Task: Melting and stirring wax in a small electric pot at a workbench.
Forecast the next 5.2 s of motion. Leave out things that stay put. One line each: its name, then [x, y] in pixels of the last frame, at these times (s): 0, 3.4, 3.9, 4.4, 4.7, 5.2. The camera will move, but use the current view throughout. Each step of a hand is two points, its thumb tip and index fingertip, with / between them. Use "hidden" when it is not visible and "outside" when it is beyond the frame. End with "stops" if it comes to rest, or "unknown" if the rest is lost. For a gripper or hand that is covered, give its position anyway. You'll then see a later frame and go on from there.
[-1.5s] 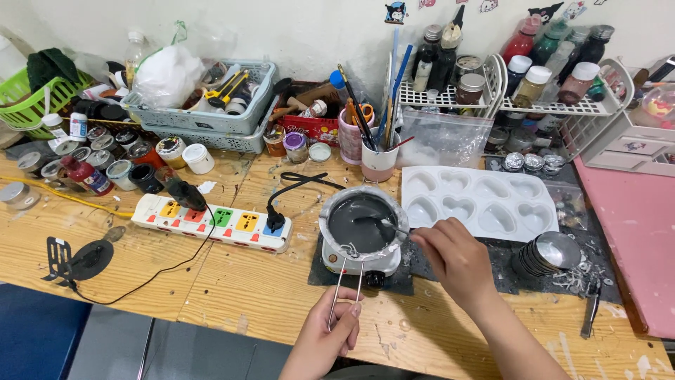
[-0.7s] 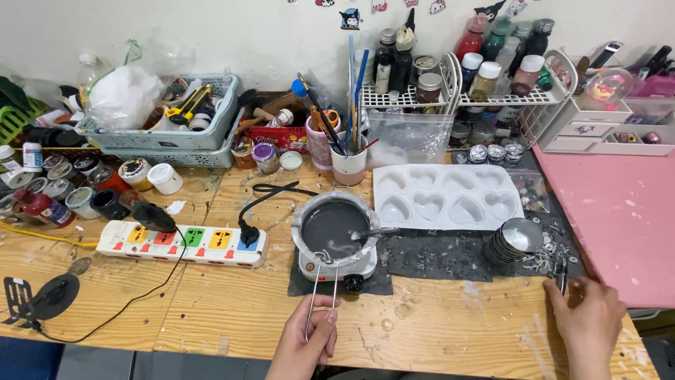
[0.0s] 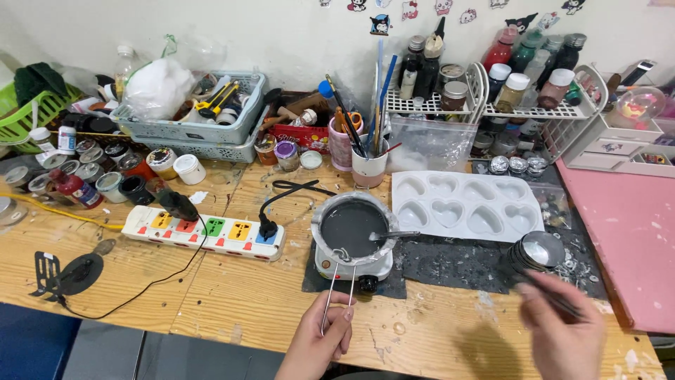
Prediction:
metal tweezers: [551, 294] [634, 316] [626, 312] [659, 316] [520, 307] hidden
right hand: [526, 294]/[530, 280] [622, 317]/[633, 304] [607, 310]/[618, 297] [649, 321]/[662, 319] [507, 305]/[510, 294] [446, 287]/[457, 270]

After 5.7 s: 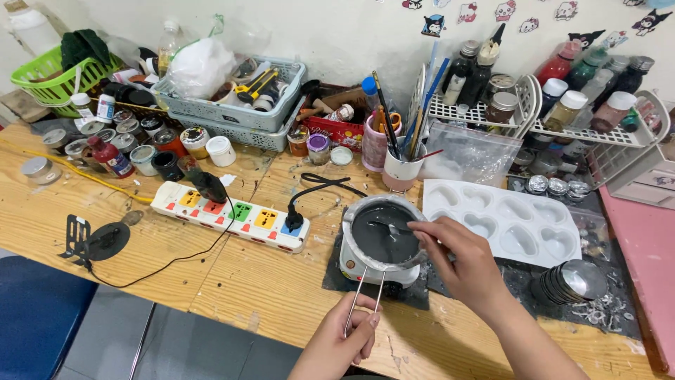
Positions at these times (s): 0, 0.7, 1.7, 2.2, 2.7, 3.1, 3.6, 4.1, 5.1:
metal melting pot with wire handle: [385, 233] [390, 232] [393, 229] [393, 226] [396, 227] [403, 230] [401, 229] stops
metal spoon: [399, 228] [410, 212] [400, 201] [384, 233] [412, 202] [407, 229] [428, 224] [411, 238] [414, 227]
left hand: [377, 318]/[377, 311] [357, 308]/[357, 295] [351, 295]/[343, 267] [348, 279]/[341, 255] [342, 248]/[336, 258] [348, 247]/[343, 257] [348, 255]/[342, 261] [362, 279]/[354, 278] [364, 287]/[355, 276]
right hand: [421, 235]/[413, 223] [449, 223]/[430, 216] [410, 195]/[409, 185] [410, 236]/[399, 231] [437, 209]/[426, 195] [431, 231]/[421, 227] [449, 231]/[446, 225] [462, 224]/[448, 229] [442, 232]/[432, 224]

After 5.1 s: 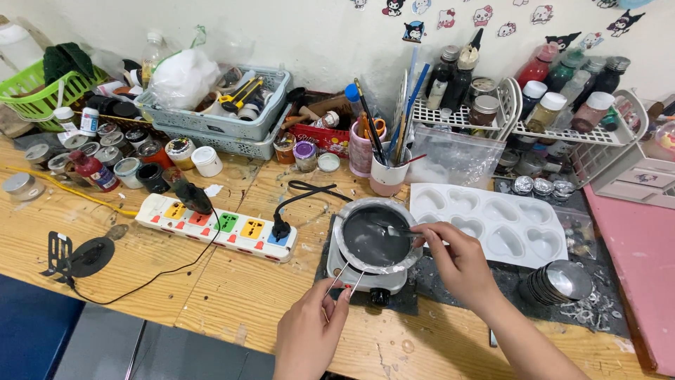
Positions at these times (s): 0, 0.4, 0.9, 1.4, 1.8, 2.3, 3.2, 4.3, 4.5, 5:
metal spoon: [399, 232] [394, 241] [408, 234] [398, 249] [407, 241] [400, 246] [410, 229] [402, 244] [410, 224] [401, 246]
right hand: [424, 238]/[413, 230] [440, 232]/[424, 233] [437, 254]/[426, 241] [445, 245]/[428, 245] [460, 248]/[444, 244] [427, 248]/[416, 245] [456, 239]/[443, 232] [457, 240]/[440, 240] [442, 239]/[432, 230] [437, 242]/[422, 240]

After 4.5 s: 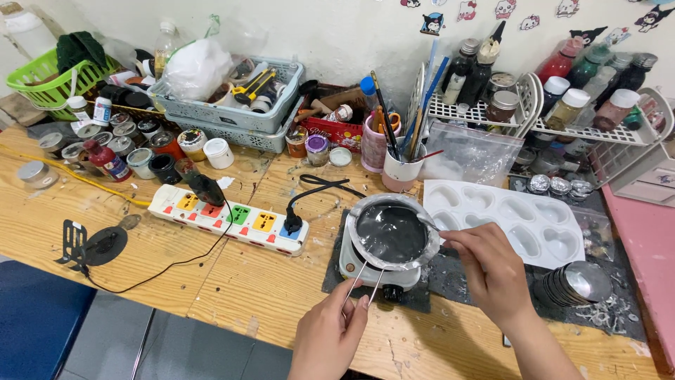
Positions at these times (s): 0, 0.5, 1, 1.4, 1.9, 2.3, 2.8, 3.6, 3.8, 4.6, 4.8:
metal spoon: [426, 223] [414, 245] [421, 234] [427, 235] [422, 244] [416, 232] [403, 228] [389, 223] [395, 216] [399, 210] [394, 207]
metal tweezers: [506, 340] [506, 340] [506, 340] [506, 340] [506, 340] [506, 340] [506, 340] [506, 340] [506, 340] [476, 237] [445, 227]
left hand: [366, 304]/[358, 281] [367, 303]/[358, 281] [366, 303]/[358, 280] [366, 304]/[357, 281] [377, 313]/[363, 291] [379, 311]/[364, 291] [373, 259]/[370, 235] [401, 214]/[397, 202] [394, 202]/[394, 185] [405, 185]/[404, 178] [400, 181]/[400, 173]
right hand: [459, 240]/[449, 229] [451, 242]/[436, 240] [471, 242]/[457, 238] [448, 243]/[443, 237] [453, 245]/[451, 240] [460, 238]/[453, 228] [417, 231]/[410, 219] [498, 258]/[508, 252] [502, 321]/[534, 324] [481, 252]/[480, 233] [442, 236]/[440, 221]

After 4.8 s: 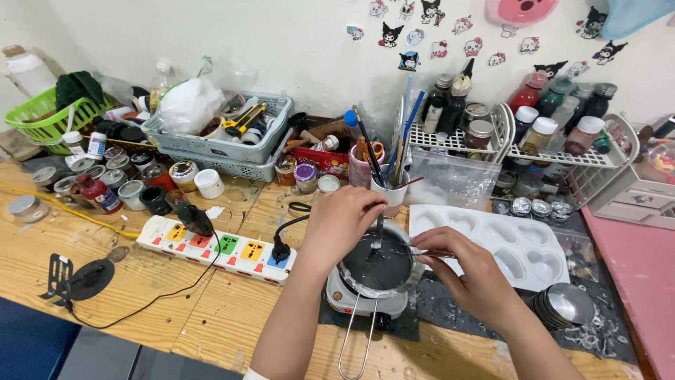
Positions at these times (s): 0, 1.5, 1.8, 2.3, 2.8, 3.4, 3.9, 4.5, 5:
left hand: [383, 209]/[382, 201] [379, 207]/[377, 200] [379, 208]/[377, 202] [379, 215]/[379, 206] [383, 217]/[370, 218] [374, 209]/[364, 213] [375, 207]/[360, 209] stops
right hand: [425, 261]/[422, 247] [422, 261]/[418, 247] [420, 263]/[415, 248] [425, 254]/[427, 246] [432, 248]/[431, 237] [430, 242]/[426, 236] [420, 254]/[420, 246] [425, 251]/[422, 243] [419, 253]/[414, 243]

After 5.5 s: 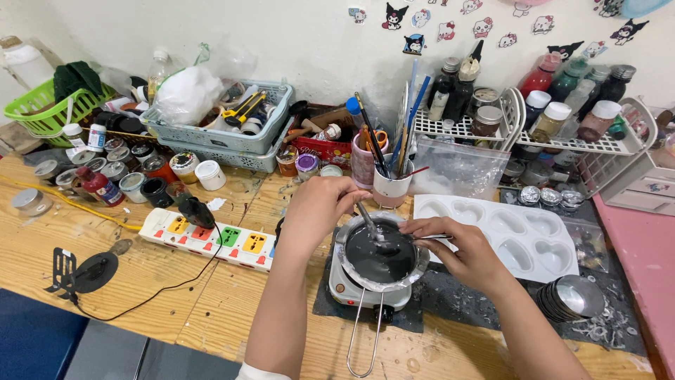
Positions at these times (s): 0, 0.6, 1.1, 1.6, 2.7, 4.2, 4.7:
metal spoon: [371, 227] [376, 232] [373, 229] [370, 230] [372, 232] [355, 240] [353, 240]
metal tweezers: [419, 239] [418, 235] [422, 240] [430, 237] [422, 252] [423, 244] [411, 243]
left hand: [370, 195]/[357, 199] [371, 198]/[357, 203] [369, 196]/[357, 199] [367, 195]/[356, 198] [369, 199]/[354, 202] [366, 217]/[352, 213] [365, 217]/[350, 214]
right hand: [419, 244]/[415, 235] [424, 243]/[418, 235] [426, 247]/[420, 238] [437, 242]/[430, 236] [433, 261]/[424, 248] [425, 254]/[420, 243] [413, 246]/[413, 235]

